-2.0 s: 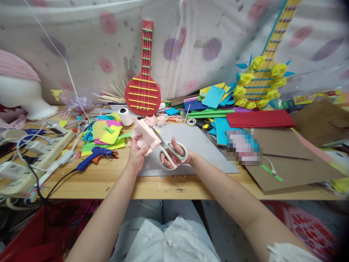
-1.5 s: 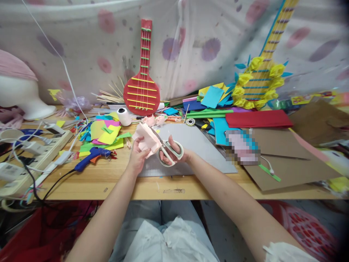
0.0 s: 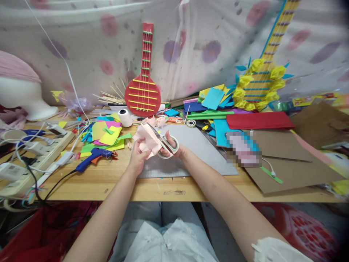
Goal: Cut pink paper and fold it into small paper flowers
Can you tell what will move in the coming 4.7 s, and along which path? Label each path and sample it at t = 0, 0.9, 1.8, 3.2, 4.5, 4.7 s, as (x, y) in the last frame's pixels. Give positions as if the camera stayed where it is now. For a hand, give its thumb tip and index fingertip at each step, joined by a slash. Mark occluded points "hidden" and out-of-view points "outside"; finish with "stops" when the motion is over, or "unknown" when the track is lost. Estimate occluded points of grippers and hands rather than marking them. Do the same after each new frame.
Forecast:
white-handled scissors: (164, 142) (193, 141) (196, 142) stops
stack of pink paper: (148, 139) (143, 145) (161, 151) (163, 144) (162, 148) (161, 148)
left hand: (152, 150)/(144, 139) (143, 148)/(142, 143) (151, 153)/(153, 143) (153, 147)/(152, 141) (158, 145)/(152, 141) (155, 147)/(148, 139)
right hand: (167, 129)/(160, 150) (192, 143)/(197, 141) (167, 146)/(168, 141) (173, 151)/(171, 142) (171, 152)/(173, 145) (170, 152)/(172, 146)

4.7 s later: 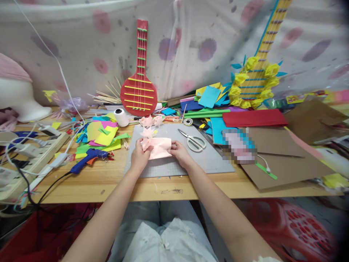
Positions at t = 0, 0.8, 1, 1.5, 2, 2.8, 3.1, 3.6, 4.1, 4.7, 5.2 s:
white-handled scissors: (193, 141) (193, 141) (193, 141) (193, 141) (193, 141) (190, 140) (189, 136) (172, 149) stops
stack of pink paper: (158, 148) (156, 149) (155, 145) (154, 150) (156, 145) (143, 142) (141, 142) (138, 136) (142, 139) stops
left hand: (152, 147)/(145, 139) (146, 142)/(142, 134) (140, 137)/(147, 136) (148, 138)/(151, 138) (157, 144)/(158, 141) (143, 142)/(140, 136) (141, 142)/(139, 136) (139, 136)/(137, 130) (143, 140)/(139, 132) (144, 140)/(139, 133) (144, 141)/(141, 135)
right hand: (167, 152)/(169, 145) (162, 148)/(162, 147) (160, 145)/(162, 144) (161, 149)/(161, 149) (160, 147)/(163, 147) (191, 143)/(194, 140) (187, 139)/(190, 139) (168, 155)/(167, 151) (167, 149)/(169, 152) (167, 148)/(171, 152) (169, 154)/(171, 153)

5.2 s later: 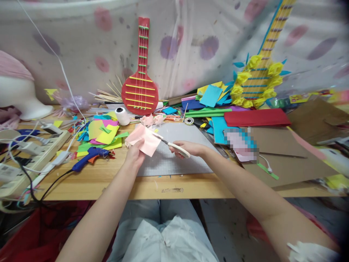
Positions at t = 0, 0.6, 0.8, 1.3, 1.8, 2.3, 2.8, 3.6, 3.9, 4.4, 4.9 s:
stack of pink paper: (144, 139) (144, 140) (144, 140) (144, 141) (148, 141) (151, 141) (150, 142) (152, 144) (152, 144) (155, 143) (155, 144)
left hand: (145, 140)/(142, 134) (145, 141)/(143, 135) (145, 141)/(144, 136) (145, 142)/(144, 137) (149, 141)/(147, 136) (152, 140)/(151, 135) (152, 141)/(151, 136) (153, 143)/(152, 138) (153, 144)/(153, 138) (157, 143)/(156, 138) (157, 143)/(156, 138)
right hand: (170, 153)/(172, 152) (167, 153)/(173, 154) (167, 154)/(174, 154) (169, 154)/(174, 155) (171, 149)/(172, 155) (168, 145)/(168, 150) (166, 147)/(169, 150) (167, 149)/(172, 152) (167, 149)/(171, 152) (167, 143)/(169, 149) (163, 142)/(168, 149)

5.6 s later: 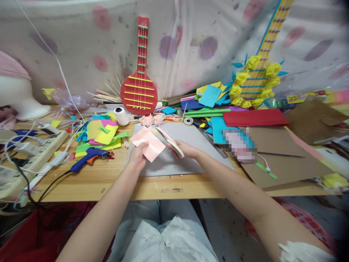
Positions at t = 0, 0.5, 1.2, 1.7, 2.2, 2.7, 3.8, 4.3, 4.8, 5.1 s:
white-handled scissors: (171, 145) (186, 150) (186, 132) (195, 134) stops
stack of pink paper: (148, 143) (137, 137) (165, 141) (175, 140) (185, 135) (180, 140) (167, 148) (170, 139) (175, 137) (182, 131)
narrow pink paper strip: (166, 135) (171, 145) (180, 155) (180, 155) (178, 153) (92, 129) (80, 146) stops
small pink paper flower: hidden hidden (148, 132) (148, 132) (148, 132) (148, 132) (148, 132) (148, 132) (153, 132) (166, 121)
left hand: (149, 142)/(147, 137) (139, 137)/(138, 130) (166, 141)/(165, 134) (177, 140)/(177, 137) (173, 154)/(174, 153) (94, 133)/(90, 135) (165, 144)/(164, 144) unknown
right hand: (164, 145)/(170, 150) (189, 162)/(188, 157) (180, 137)/(183, 129) (177, 139)/(178, 137) (184, 135)/(188, 133) (182, 140)/(182, 136) (170, 147)/(171, 144) (175, 142)/(177, 141) (180, 139)/(181, 139) (186, 134)/(185, 134)

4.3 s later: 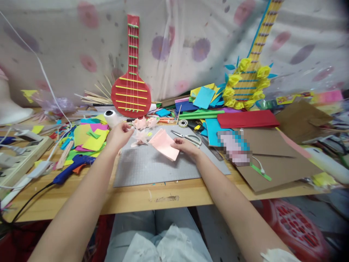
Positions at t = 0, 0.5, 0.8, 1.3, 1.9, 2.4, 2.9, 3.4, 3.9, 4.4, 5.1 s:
stack of pink paper: (165, 144) (170, 141) (178, 134) (179, 135) (174, 136) (173, 136) (165, 142) (147, 146) (128, 146) (131, 147) (132, 147)
small pink paper flower: (142, 136) (147, 137) (160, 125) stops
small pink paper petal: (134, 145) (134, 145) (134, 145) (134, 145) (137, 145) (140, 145) (137, 135) stops
right hand: (170, 147)/(172, 146) (175, 144)/(176, 143) (181, 139)/(180, 138) (182, 138)/(181, 137) (179, 139)/(181, 139) (179, 140)/(180, 140) (171, 143)/(173, 144) (153, 144)/(155, 143) (137, 152)/(137, 151) (138, 152)/(138, 150) (142, 152)/(141, 150)

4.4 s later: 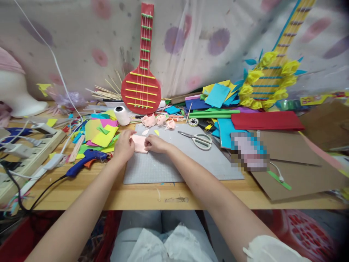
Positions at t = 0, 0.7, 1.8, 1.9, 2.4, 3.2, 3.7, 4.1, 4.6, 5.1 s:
white-handled scissors: (198, 140) (198, 140) (198, 140) (198, 140) (198, 140) (198, 140) (198, 132) (204, 138) stops
thin translucent pink paper sheet: hidden hidden hidden hidden hidden (176, 150) (176, 151) (175, 151) (166, 145) (167, 144)
left hand: (131, 140)/(135, 133) (141, 151)/(140, 150) (139, 148)/(138, 149) (138, 148)/(138, 149) (138, 147)/(138, 142) unknown
right hand: (146, 149)/(146, 148) (150, 149)/(149, 148) (146, 151)/(145, 150) (148, 150)/(146, 150) (148, 145)/(147, 147) (188, 141)/(188, 134) (196, 133)/(195, 130) (190, 150)/(181, 143) (176, 148)/(176, 149) (179, 143)/(181, 137)

